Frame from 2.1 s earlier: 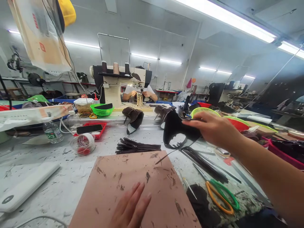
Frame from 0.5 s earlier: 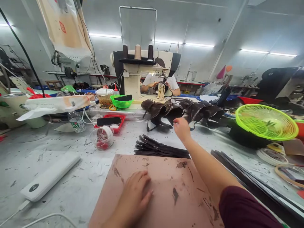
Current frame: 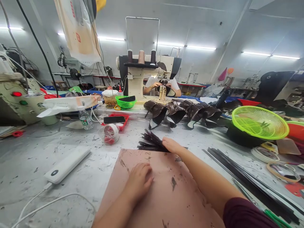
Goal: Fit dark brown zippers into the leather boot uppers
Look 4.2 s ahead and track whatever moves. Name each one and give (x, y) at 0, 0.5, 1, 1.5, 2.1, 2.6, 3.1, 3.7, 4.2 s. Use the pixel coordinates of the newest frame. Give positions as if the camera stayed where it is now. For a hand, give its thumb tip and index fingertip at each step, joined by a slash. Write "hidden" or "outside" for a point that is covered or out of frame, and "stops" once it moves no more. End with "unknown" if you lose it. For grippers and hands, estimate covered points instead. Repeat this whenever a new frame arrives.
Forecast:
dark brown zipper: hidden (178, 202) (156, 204) (160, 202) (165, 203) (164, 202) (182, 223) (181, 227) (189, 223)
dark brown zipper: hidden (178, 209) (157, 223) (162, 226) (171, 226) (176, 225) (242, 174) (167, 152) (185, 154)
left hand: (149, 176)/(152, 172) (148, 179)/(154, 173) (142, 172)/(145, 167) outside/(159, 226) (158, 206)/(159, 208) (163, 226)/outside outside outside (163, 226)/(164, 225)
right hand: (164, 142)/(163, 144) (159, 180)/(155, 179) (175, 220)/(170, 221) (174, 217)/(169, 219) (175, 211)/(171, 217) (180, 200)/(177, 204) (244, 153)/(239, 155) (177, 160)/(169, 152) outside

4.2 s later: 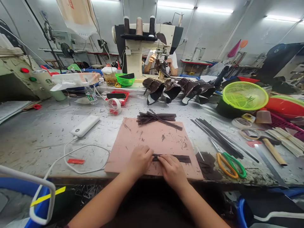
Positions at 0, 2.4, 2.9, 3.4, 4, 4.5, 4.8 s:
dark brown zipper: (169, 158) hidden (163, 155) (163, 155) (163, 155) (163, 155) (158, 154)
glossy brown leather boot upper: hidden outside outside (182, 215) (168, 220) (164, 190) (164, 184)
right hand: (165, 165)/(157, 159) outside (259, 211)/(242, 200) (199, 188)/(200, 197) (156, 194)/(160, 204) (153, 165)/(156, 167) (153, 167)/(158, 168)

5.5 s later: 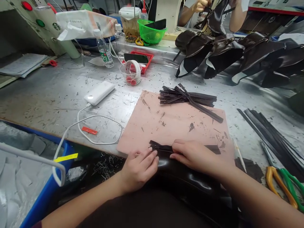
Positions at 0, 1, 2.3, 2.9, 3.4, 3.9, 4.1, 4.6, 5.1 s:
dark brown zipper: (183, 149) (183, 152) (181, 147) (180, 145) (182, 146) (181, 145) (183, 145) (180, 146) (178, 145)
glossy brown leather boot upper: (188, 181) (190, 185) (192, 174) (190, 170) (188, 170) (191, 175) (192, 176) (190, 171) (187, 172)
green and orange handled scissors: (281, 181) (281, 181) (281, 181) (281, 181) (281, 181) (281, 181) (281, 181) (290, 183) (218, 198)
left hand: (153, 164)/(158, 160) (157, 166)/(158, 155) (175, 187)/(182, 160) (179, 180)/(182, 161) (201, 185)/(198, 163) (197, 157)/(203, 157) (197, 154)/(210, 154) (195, 154)/(205, 155) (194, 155)/(204, 156)
right hand: (172, 155)/(177, 158) (181, 160)/(187, 164) (200, 153)/(206, 154) (208, 158)/(208, 152) (210, 158)/(209, 149) (214, 161)/(212, 155) (223, 169)/(216, 163) (283, 189)/(294, 172) (213, 185)/(205, 181)

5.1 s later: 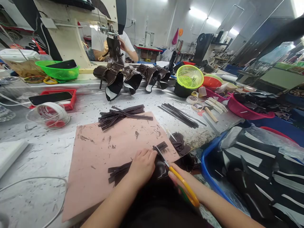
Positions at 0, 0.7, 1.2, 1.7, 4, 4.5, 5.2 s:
dark brown zipper: (135, 161) (132, 164) (136, 162) (137, 161) hidden hidden (175, 174)
glossy brown leather boot upper: (153, 177) (155, 176) (155, 172) (157, 172) hidden hidden (163, 174)
green and orange handled scissors: (177, 177) (193, 164) (194, 159) (202, 143) (192, 126) stops
right hand: (167, 173)/(166, 173) (186, 156)/(179, 160) (190, 158)/(189, 148) (208, 147)/(196, 137) unknown

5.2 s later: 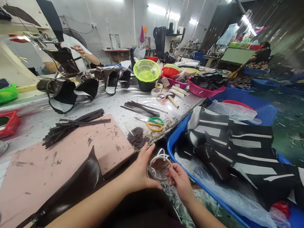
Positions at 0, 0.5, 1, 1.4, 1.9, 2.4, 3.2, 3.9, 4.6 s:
thin white tape roll: (160, 168) (179, 165) (189, 166) (177, 175) (200, 160) (209, 150) (219, 159) (215, 164) (167, 115)
left hand: (156, 187)/(152, 147) (158, 169)/(161, 175) (161, 160)/(159, 168) (167, 159)/(168, 163) (162, 164)/(162, 165) (172, 176)/(168, 177) (170, 172)/(168, 179) (157, 162)/(155, 168) (151, 165)/(150, 170)
right hand: (169, 168)/(168, 171) (189, 158)/(187, 162) (195, 155)/(192, 157) (184, 166)/(183, 171) (213, 155)/(211, 162) (193, 156)/(196, 143) (208, 163)/(206, 168) (216, 160)/(212, 157) (167, 116)/(167, 117)

